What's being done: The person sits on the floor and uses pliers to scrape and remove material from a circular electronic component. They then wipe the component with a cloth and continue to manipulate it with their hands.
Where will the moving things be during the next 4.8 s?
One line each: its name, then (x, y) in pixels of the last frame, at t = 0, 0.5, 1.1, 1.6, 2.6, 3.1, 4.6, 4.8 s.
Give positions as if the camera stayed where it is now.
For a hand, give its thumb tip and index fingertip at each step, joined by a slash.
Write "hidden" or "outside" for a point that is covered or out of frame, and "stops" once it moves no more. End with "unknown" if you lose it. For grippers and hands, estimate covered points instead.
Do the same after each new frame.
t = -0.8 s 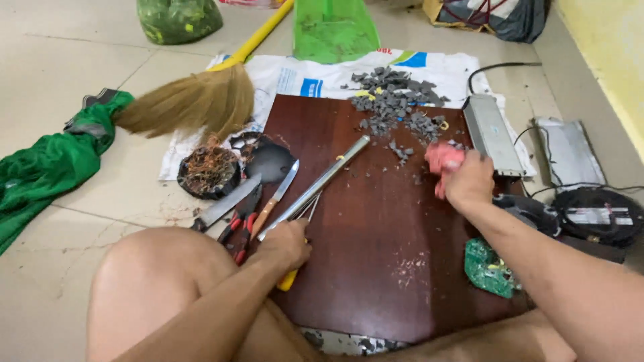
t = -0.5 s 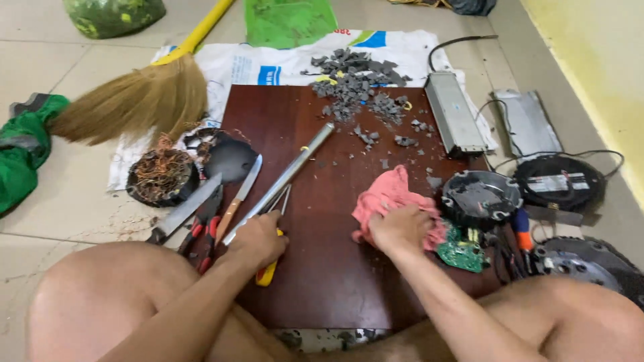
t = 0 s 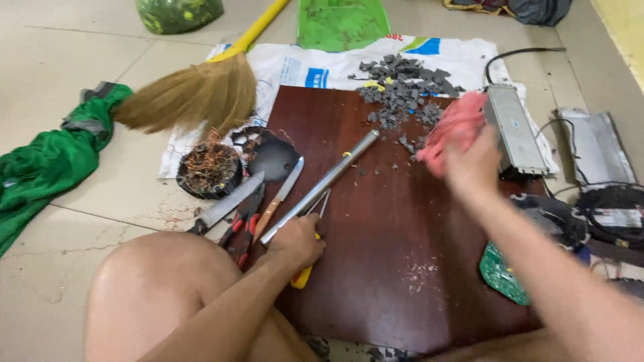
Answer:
pink cloth: (453, 133) (380, 161) (403, 196) (393, 212) (429, 247) (354, 229) (322, 232) (322, 232)
round green circuit board: (503, 274) (503, 274) (503, 274) (503, 274) (471, 268) (451, 293) (413, 311) (414, 307)
left hand: (321, 244)/(316, 227) (324, 239)/(317, 232) (320, 245)/(316, 228) (303, 242)/(302, 224) (375, 261)/(383, 220) (339, 238)/(327, 230) (385, 291)/(389, 284) (372, 286)/(377, 278)
right hand: (448, 142)/(476, 128) (382, 181)/(375, 169) (414, 241)/(407, 201) (395, 223)/(412, 202) (480, 292)/(497, 270) (462, 291)/(471, 261) (416, 308)/(419, 271) (420, 308)/(421, 272)

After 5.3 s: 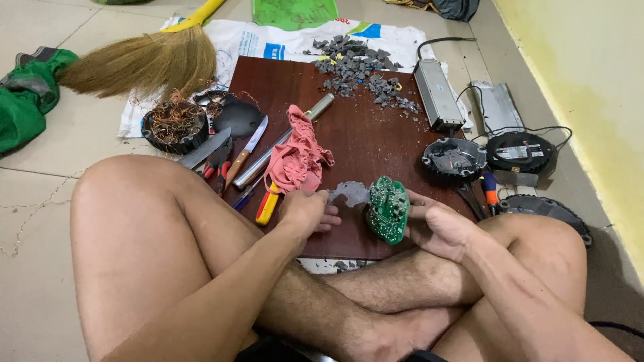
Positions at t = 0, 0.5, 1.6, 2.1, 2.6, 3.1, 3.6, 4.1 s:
round green circuit board: (388, 209) (436, 187) (421, 200) (416, 205) (422, 202) (417, 201) (403, 211) (379, 224)
flat gray piece of potting compound: (350, 193) (337, 196) (354, 119) stops
left hand: (323, 196)/(320, 200) (322, 195)/(321, 200) (388, 187)/(386, 186) (386, 195)/(380, 188) (388, 190)/(385, 184) (380, 184)/(380, 181) (345, 203)/(343, 206) (366, 225)/(357, 217)
right hand: (396, 206)/(383, 188) (446, 180)/(433, 171) (441, 182)/(428, 174) (434, 182)/(421, 176) (435, 185)/(421, 180) (431, 184)/(417, 179) (413, 200)/(401, 182) (384, 228)/(377, 197)

